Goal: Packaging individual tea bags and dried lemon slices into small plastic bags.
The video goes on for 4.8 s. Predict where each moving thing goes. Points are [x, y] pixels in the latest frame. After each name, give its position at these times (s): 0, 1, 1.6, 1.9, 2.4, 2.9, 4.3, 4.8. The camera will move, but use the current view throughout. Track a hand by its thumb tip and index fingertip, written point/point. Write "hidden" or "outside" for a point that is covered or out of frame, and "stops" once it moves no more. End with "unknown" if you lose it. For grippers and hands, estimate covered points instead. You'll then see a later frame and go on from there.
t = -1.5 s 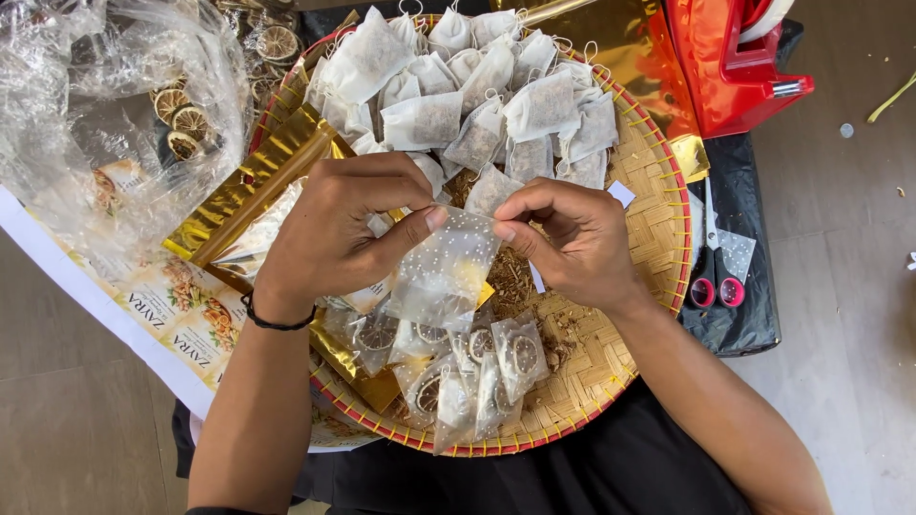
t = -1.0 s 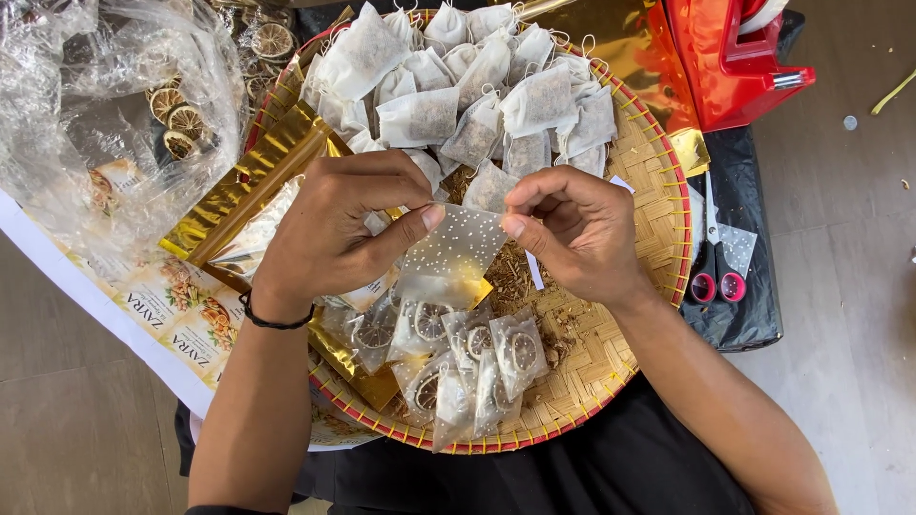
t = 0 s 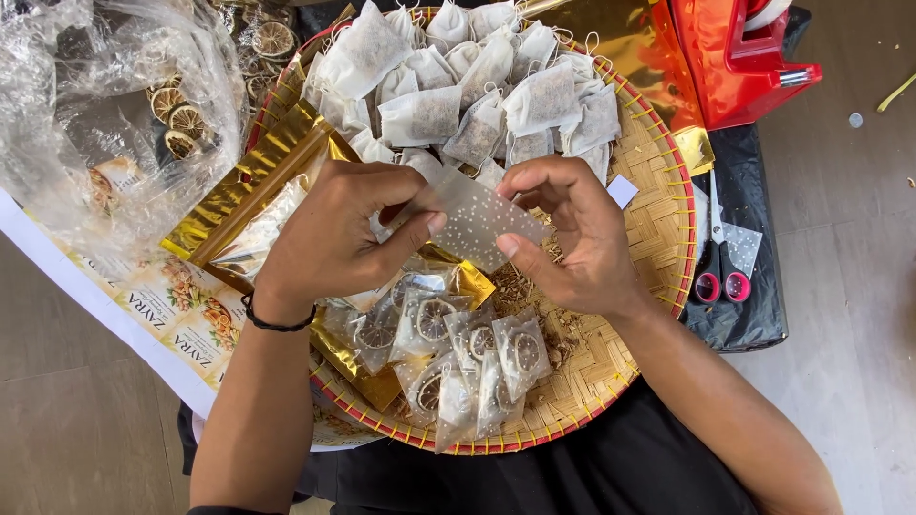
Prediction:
small translucent dotted plastic bag: [472, 219] [452, 246] [455, 265] [452, 264] [447, 260] [436, 249] [441, 256] [434, 237]
left hand: [434, 224]/[407, 238] [434, 259]/[430, 256] [456, 331]/[460, 228] [438, 313]/[483, 228] [427, 294]/[479, 236] [431, 276]/[480, 233] [440, 284]/[489, 229] [455, 275]/[484, 214]
right hand: [507, 244]/[519, 188] [466, 258]/[456, 222] [479, 252]/[483, 247] [476, 254]/[477, 249] [480, 267]/[482, 271] [474, 273]/[449, 259] [481, 283]/[472, 276] [558, 155]/[546, 126]

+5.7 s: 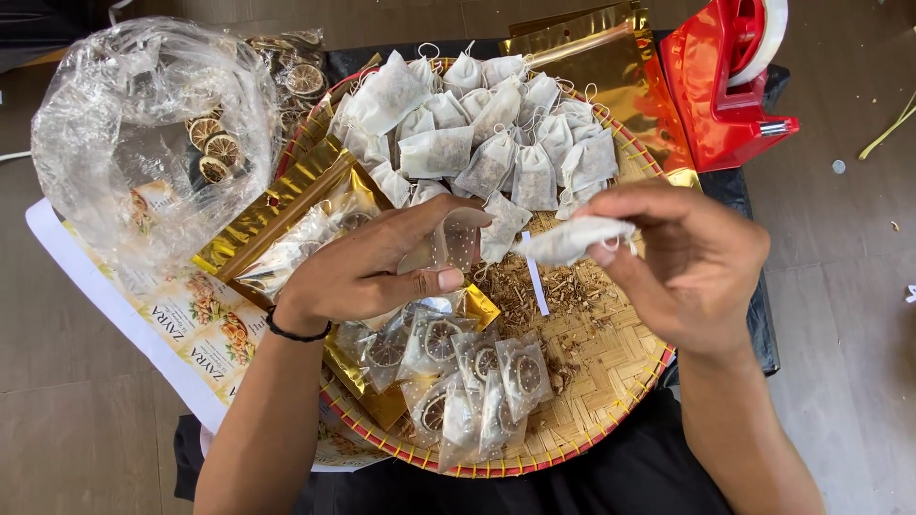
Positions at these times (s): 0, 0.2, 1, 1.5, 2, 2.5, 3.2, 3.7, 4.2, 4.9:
small translucent dotted plastic bag: [447, 243] [456, 251] [447, 255] [463, 236] [510, 203] [503, 205] [534, 225] [464, 265] [463, 267] [455, 252]
white tea bag: [574, 240] [504, 258] [440, 263] [466, 238] [500, 220] [501, 220] [536, 234] [473, 279] [468, 275] [461, 260]
left hand: [458, 279]/[486, 223] [462, 293]/[486, 237] [455, 291]/[482, 256] [452, 265]/[486, 234] [432, 215]/[404, 233] [429, 207]/[378, 257] [420, 207]/[381, 258] [384, 209]/[347, 255] [169, 177]/[170, 139] [196, 175]/[150, 126]
right hand: [592, 253]/[610, 205] [544, 273]/[550, 257] [474, 302]/[447, 280] [458, 275]/[459, 261] [529, 228]/[528, 226] [530, 229]/[524, 227] [579, 244]/[568, 236] [510, 263]/[486, 265] [505, 275]/[485, 280] [493, 253]/[482, 260]

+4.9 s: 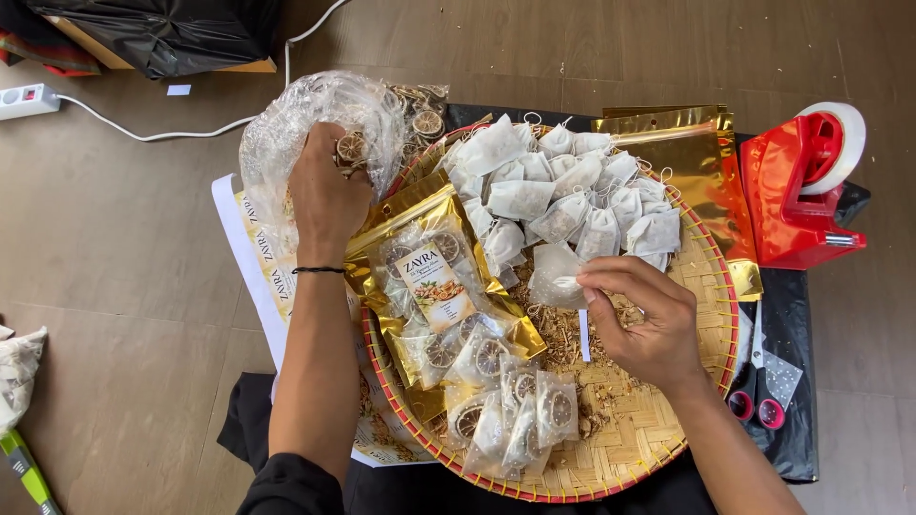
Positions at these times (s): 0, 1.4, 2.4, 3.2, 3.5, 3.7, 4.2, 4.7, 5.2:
small translucent dotted plastic bag: [558, 276] [557, 279] [544, 292] [542, 297] [545, 295] [545, 294] [540, 291] [554, 278] [560, 272]
white tea bag: [560, 285] [558, 288] [544, 298] [542, 300] [544, 299] [544, 298] [548, 294] [552, 290] [557, 282]
dried lemon slice: [349, 147] [382, 128] [547, 276] [544, 285] [546, 284] [545, 282] [539, 287] [567, 276] [583, 269]
left hand: [360, 174]/[344, 133] [376, 140]/[374, 128] [535, 275]/[538, 278] [526, 285]/[529, 288] [530, 284]/[530, 287] [530, 284]/[533, 284] [527, 289]/[527, 292] [528, 283]/[551, 268] [528, 282]/[545, 280]
right hand: [591, 284]/[581, 287] [585, 298]/[579, 283] [554, 290]/[543, 286] [554, 289]/[545, 298] [555, 289]/[547, 299] [553, 288]/[544, 295] [546, 292]/[539, 293] [575, 283]/[564, 283] [594, 275]/[582, 266]

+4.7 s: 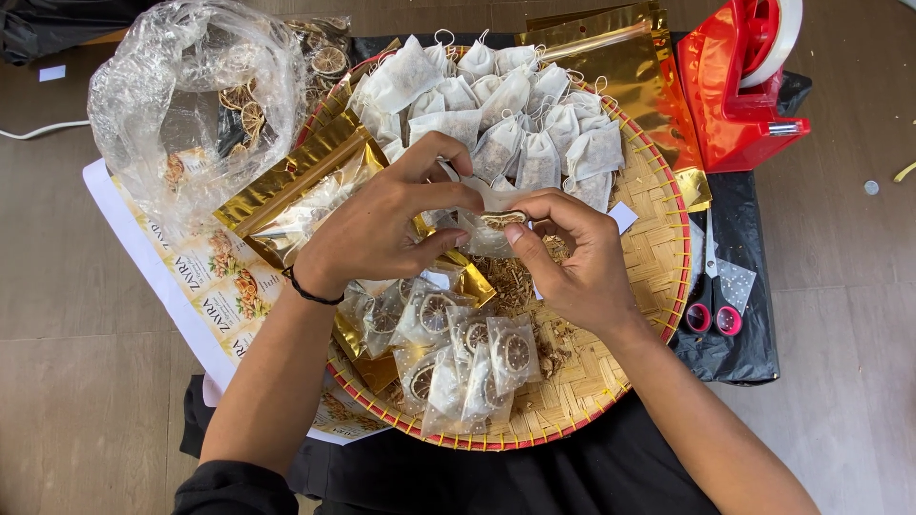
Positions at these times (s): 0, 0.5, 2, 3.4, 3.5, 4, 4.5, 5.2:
small translucent dotted plastic bag: [490, 223] [495, 215] [495, 217] [500, 219] [500, 220] [502, 220] [489, 233] [484, 251]
white tea bag: [490, 237] [494, 227] [492, 233] [495, 237] [496, 238] [501, 237] [492, 247] [487, 258]
dried lemon slice: [502, 219] [518, 207] [502, 223] hidden hidden [493, 223] hidden hidden
left hand: [462, 233]/[484, 212] [464, 233]/[482, 227] [461, 245]/[491, 230] [460, 250]/[492, 238] [463, 246]/[495, 233] [474, 250]/[487, 220] [465, 259]/[478, 172] [465, 260]/[483, 234]
right hand: [512, 225]/[501, 227] [531, 213]/[517, 205] [523, 224]/[503, 221] [501, 244]/[505, 232] [500, 247]/[506, 230] [519, 241]/[502, 221] [503, 263]/[529, 166] [494, 262]/[494, 244]

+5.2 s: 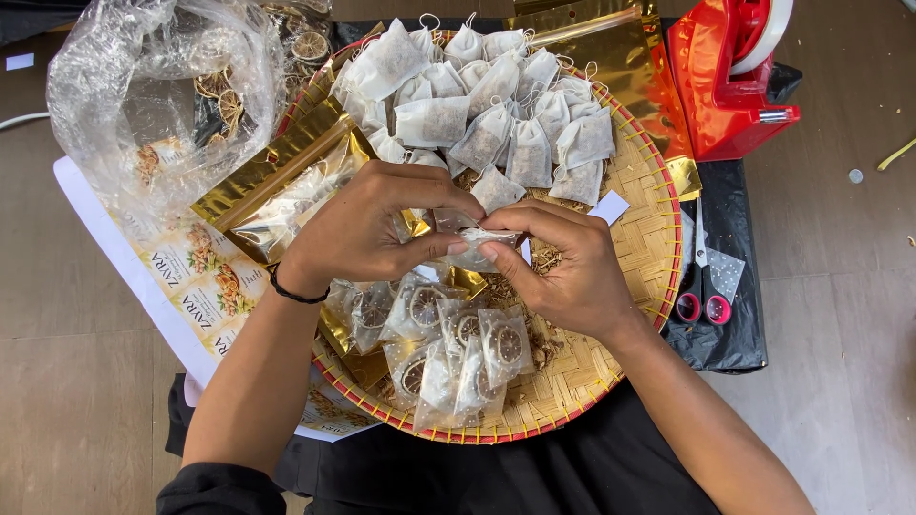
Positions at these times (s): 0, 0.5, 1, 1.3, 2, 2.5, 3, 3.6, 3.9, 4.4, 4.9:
small translucent dotted plastic bag: [477, 240] [471, 245] [468, 249] [470, 250] [465, 244] [473, 246] [476, 251] [478, 256] [479, 255] [473, 254] [464, 256]
left hand: [456, 251]/[475, 223] [451, 249]/[477, 228] [453, 246]/[469, 228] [444, 244]/[471, 231] [417, 237]/[455, 239] [413, 240]/[461, 245] [413, 241]/[462, 252] [416, 249]/[470, 259] [418, 265]/[475, 212] [463, 251]/[465, 235] [462, 257]/[461, 241]
right hand: [486, 252]/[486, 233] [497, 246]/[490, 225] [500, 240]/[491, 219] [506, 243]/[491, 219] [544, 245]/[514, 234] [506, 254]/[510, 195] [529, 252]/[500, 228] [495, 260]/[484, 240] [496, 258]/[488, 236] [490, 258]/[476, 239] [484, 256]/[471, 244]

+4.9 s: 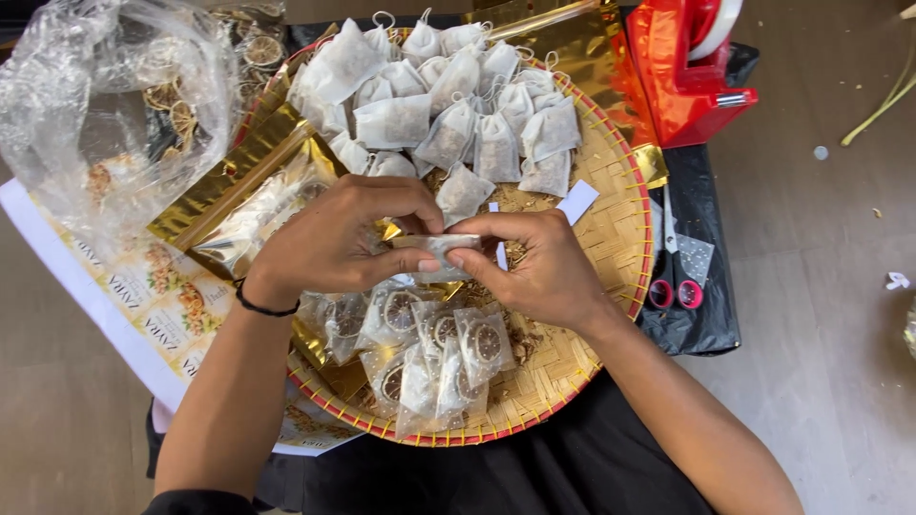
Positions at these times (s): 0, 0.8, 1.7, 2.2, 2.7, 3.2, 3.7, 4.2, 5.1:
small translucent dotted plastic bag: [441, 256] [438, 252] [444, 252] [437, 246] [437, 243] [437, 243] [432, 242] [418, 244] [419, 248]
white tea bag: [444, 256] [439, 252] [447, 252] [440, 247] [439, 243] [439, 243] [434, 242] [420, 244] [420, 249]
piece of clear tape: hidden hidden hidden [793, 100] [786, 93] [761, 101] [749, 125] [453, 230] [441, 241]
left hand: [438, 258]/[437, 242] [427, 248]/[423, 241] [431, 250]/[433, 240] [426, 244]/[425, 234] [429, 242]/[425, 235] [427, 241]/[423, 232] [425, 243]/[421, 233] [410, 237]/[416, 205] [419, 249]/[429, 213]
right hand: [461, 256]/[447, 244] [772, 48]/[762, 58] [790, 44]/[779, 51] [839, 93]/[831, 101] [801, 93]/[795, 137] [761, 111]/[758, 148] [759, 126]/[763, 169] [470, 263]/[488, 250] [466, 242]/[452, 228]

